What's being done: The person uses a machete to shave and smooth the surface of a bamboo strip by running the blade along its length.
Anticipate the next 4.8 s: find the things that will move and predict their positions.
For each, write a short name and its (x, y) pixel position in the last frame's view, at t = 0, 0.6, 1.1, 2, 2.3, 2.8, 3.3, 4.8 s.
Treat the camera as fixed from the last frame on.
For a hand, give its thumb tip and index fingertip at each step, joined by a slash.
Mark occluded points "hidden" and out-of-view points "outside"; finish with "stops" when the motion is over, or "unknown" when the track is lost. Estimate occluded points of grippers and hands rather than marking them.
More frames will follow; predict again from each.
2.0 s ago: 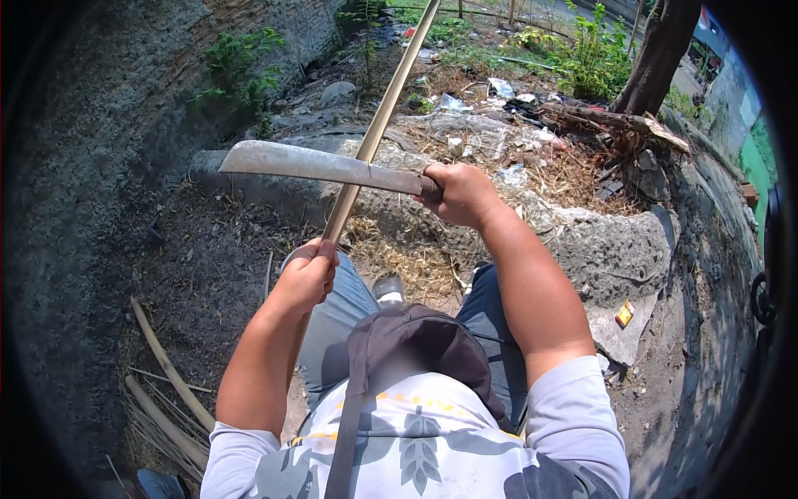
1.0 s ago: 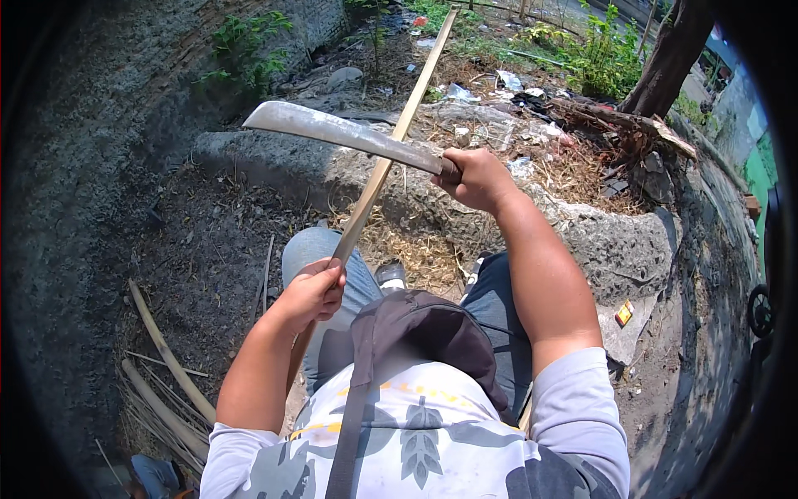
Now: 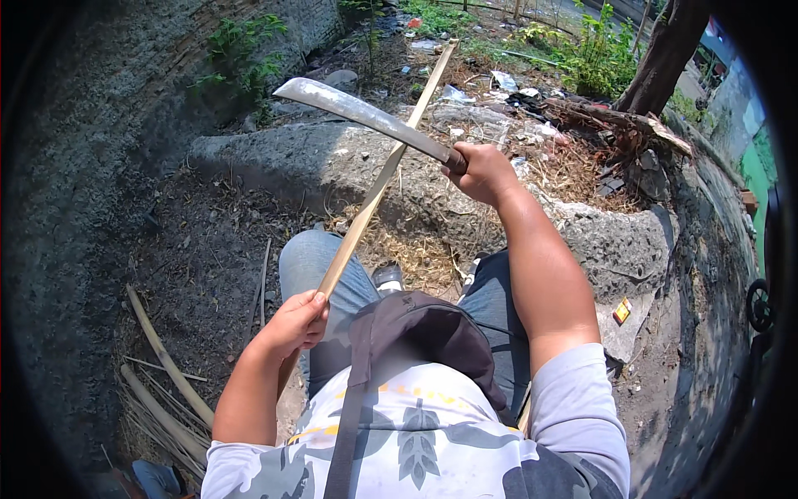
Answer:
machete with wooden handle: (384, 122) (365, 144) (392, 125) (364, 189) (487, 114) (451, 107) (365, 160) (378, 139)
long thin bamboo strip: (357, 230) (342, 241) (337, 258) (333, 272) (282, 256) (298, 229) (333, 204) (346, 231)
left hand: (325, 293)/(325, 314) (304, 318)/(304, 340) (286, 345)/(287, 365) (281, 351)/(276, 369) (235, 375)/(235, 393) (276, 313)/(279, 327) (313, 267)/(313, 272) (321, 272)/(323, 281)
right hand: (447, 172)/(457, 166) (440, 183)/(448, 175) (452, 175)/(463, 169) (446, 200)/(442, 189) (499, 167)/(504, 165) (464, 165)/(474, 161) (435, 192)/(445, 179) (431, 190)/(436, 180)

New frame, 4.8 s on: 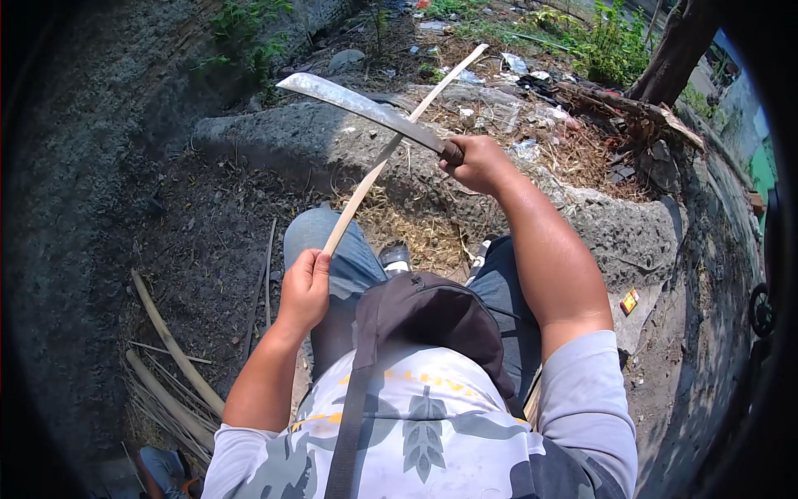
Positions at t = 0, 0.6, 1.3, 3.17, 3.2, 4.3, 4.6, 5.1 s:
machete with wooden handle: (384, 116) (341, 157) (344, 186) (333, 144) (328, 155) (394, 92) (386, 101) (368, 124)
long thin bamboo strip: (350, 210) (356, 189) (356, 209) (336, 185) (334, 184) (347, 192) (345, 180) (324, 193)
left hand: (325, 253)/(327, 262) (335, 236)/(336, 241) (336, 240)/(339, 250) (325, 233)/(335, 235) (321, 232)/(331, 234) (308, 255)/(319, 258) (295, 261)/(309, 265) (282, 275)/(294, 279)
right hand: (439, 168)/(444, 159) (435, 177)/(436, 169) (438, 185)/(430, 175) (431, 167)/(427, 157) (430, 170)/(426, 159) (451, 153)/(457, 144) (462, 144)/(467, 137) (441, 166)/(449, 156)

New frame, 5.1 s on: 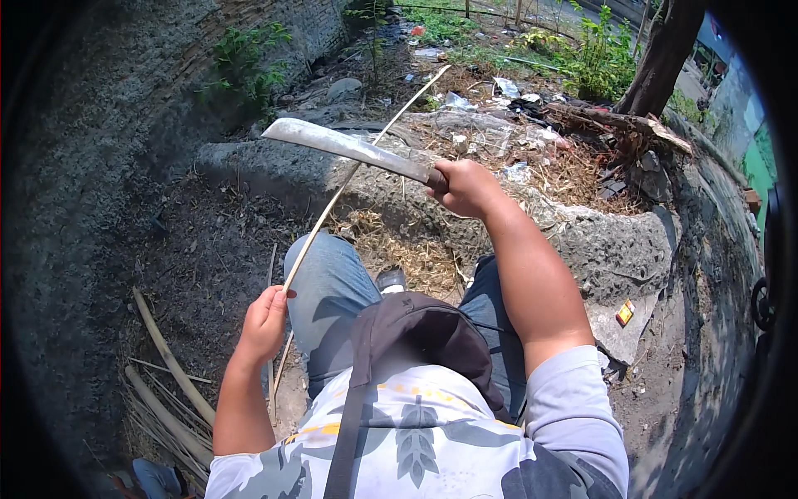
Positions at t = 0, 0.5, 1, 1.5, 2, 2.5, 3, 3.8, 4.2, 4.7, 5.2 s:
machete with wooden handle: (364, 152) (379, 129) (392, 130) (373, 145) (346, 198) (348, 198) (396, 138) (341, 190) (403, 125) (416, 126) (343, 229)
long thin bamboo strip: (323, 217) (337, 210) (350, 214) (356, 212) (355, 216) (353, 219) (353, 239) (333, 223) (332, 239) (344, 247) (343, 258)
left hand: (283, 293)/(294, 298) (308, 266)/(320, 277) (318, 264)/(334, 280) (326, 265)/(342, 280) (331, 260)/(341, 273) (332, 258)/(339, 271) (324, 285)/(330, 295) (305, 288)/(314, 297) (300, 301)/(305, 306) (308, 309)/(311, 314) (319, 296)/(321, 299)
right hand: (433, 191)/(441, 182) (435, 179)/(441, 171) (447, 182)/(454, 174) (443, 189)/(444, 182) (434, 205)/(431, 195) (436, 203)/(432, 195) (459, 186)/(453, 175) (429, 206)/(429, 197) (454, 184)/(457, 177) (451, 187)/(458, 181) (423, 220)/(423, 210)

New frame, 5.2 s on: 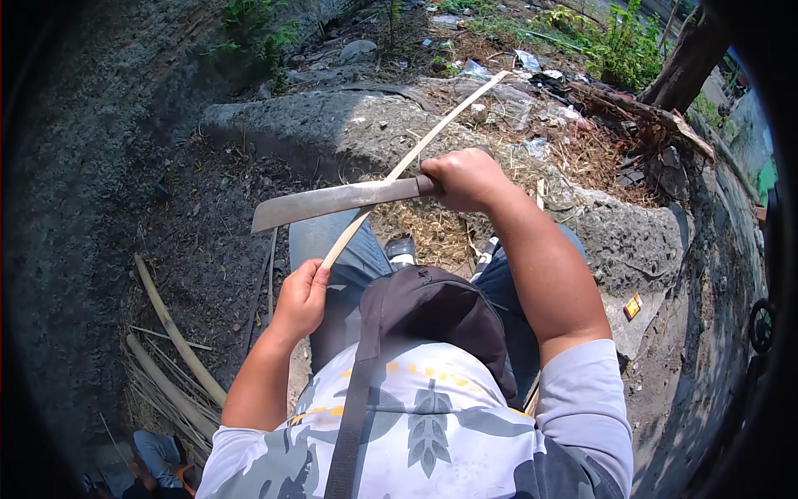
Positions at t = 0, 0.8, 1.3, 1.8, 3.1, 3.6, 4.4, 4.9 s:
machete with wooden handle: (354, 196) (362, 159) (346, 174) (331, 188) (353, 147) (348, 186) (349, 176) (378, 109)
long thin bamboo strip: (353, 227) (343, 206) (347, 202) (347, 206) (336, 197) (346, 205) (360, 195) (364, 186)
left hand: (325, 268)/(328, 271) (316, 252)/(320, 256) (326, 239)/(330, 242) (333, 233)/(336, 238) (316, 250)/(329, 260) (320, 256)/(331, 263) (342, 230)/(351, 242) (334, 246)/(349, 261)
right hand: (441, 190)/(441, 180) (457, 181)/(450, 169) (442, 182)/(439, 172) (427, 189)/(425, 178) (447, 171)/(443, 161) (442, 191)/(437, 180) (444, 184)/(438, 174) (465, 158)/(458, 148)

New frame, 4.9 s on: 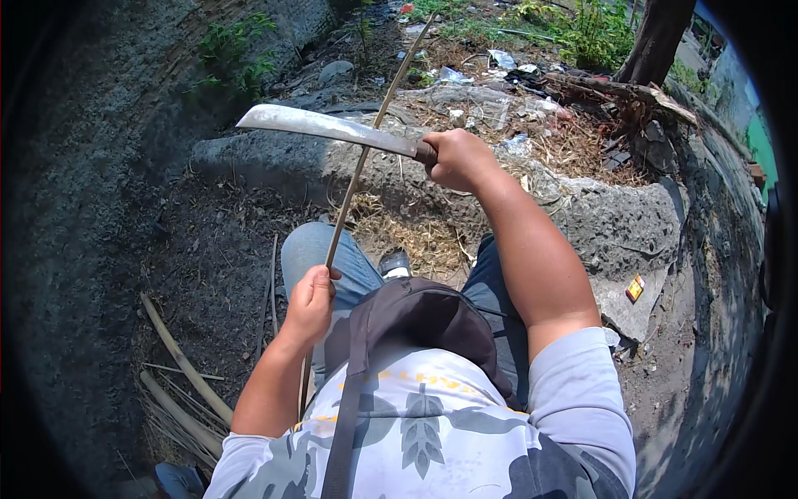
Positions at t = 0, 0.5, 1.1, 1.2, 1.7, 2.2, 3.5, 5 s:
machete with wooden handle: (349, 131) (346, 162) (351, 158) (343, 160) (340, 161) (400, 109) (422, 97) (518, 85)
long thin bamboo strip: (345, 207) (337, 219) (337, 227) (333, 227) (328, 229) (330, 243) (324, 243) (349, 254)
left hand: (322, 267)/(340, 280) (315, 280)/(331, 292) (310, 289)/(325, 300) (310, 290)/(325, 301) (303, 296)/(316, 305) (300, 303)/(313, 315) (281, 319)/(297, 331) (298, 329)/(311, 339)
right hand: (439, 167)/(431, 158) (439, 181)/(429, 174) (444, 178)/(434, 169) (439, 183)/(428, 174) (437, 183)/(427, 173) (461, 156)/(457, 149) (469, 154)/(468, 147) (486, 114)/(493, 124)

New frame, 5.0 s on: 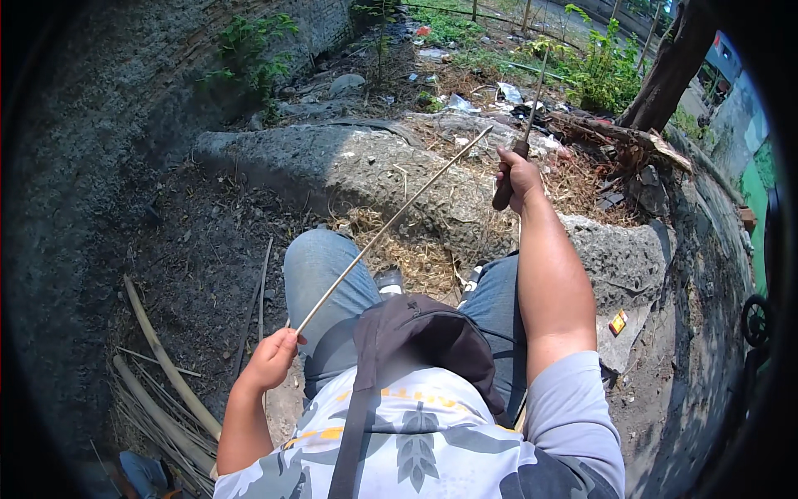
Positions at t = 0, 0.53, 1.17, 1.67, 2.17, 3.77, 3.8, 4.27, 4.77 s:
machete with wooden handle: (530, 122) (530, 121) (536, 117) (544, 123) (531, 125) (491, 143) (491, 143) (502, 142) (510, 136)
long thin bamboo strip: (352, 266) (357, 265) (356, 269) (334, 258) (330, 266) (381, 234) (380, 234) (365, 248) (346, 258)
left hand: (294, 335)/(304, 345) (299, 334)/(308, 344) (298, 336)/(297, 337) (71, 360)/(53, 259) unknown
right hand: (497, 146)/(502, 157) (497, 145)/(500, 156) (500, 140)/(503, 153) (507, 139)/(508, 144) (491, 148)/(491, 154) (467, 174)/(468, 179) (467, 174)/(467, 180) (470, 178)/(472, 184) (475, 171)/(479, 179)

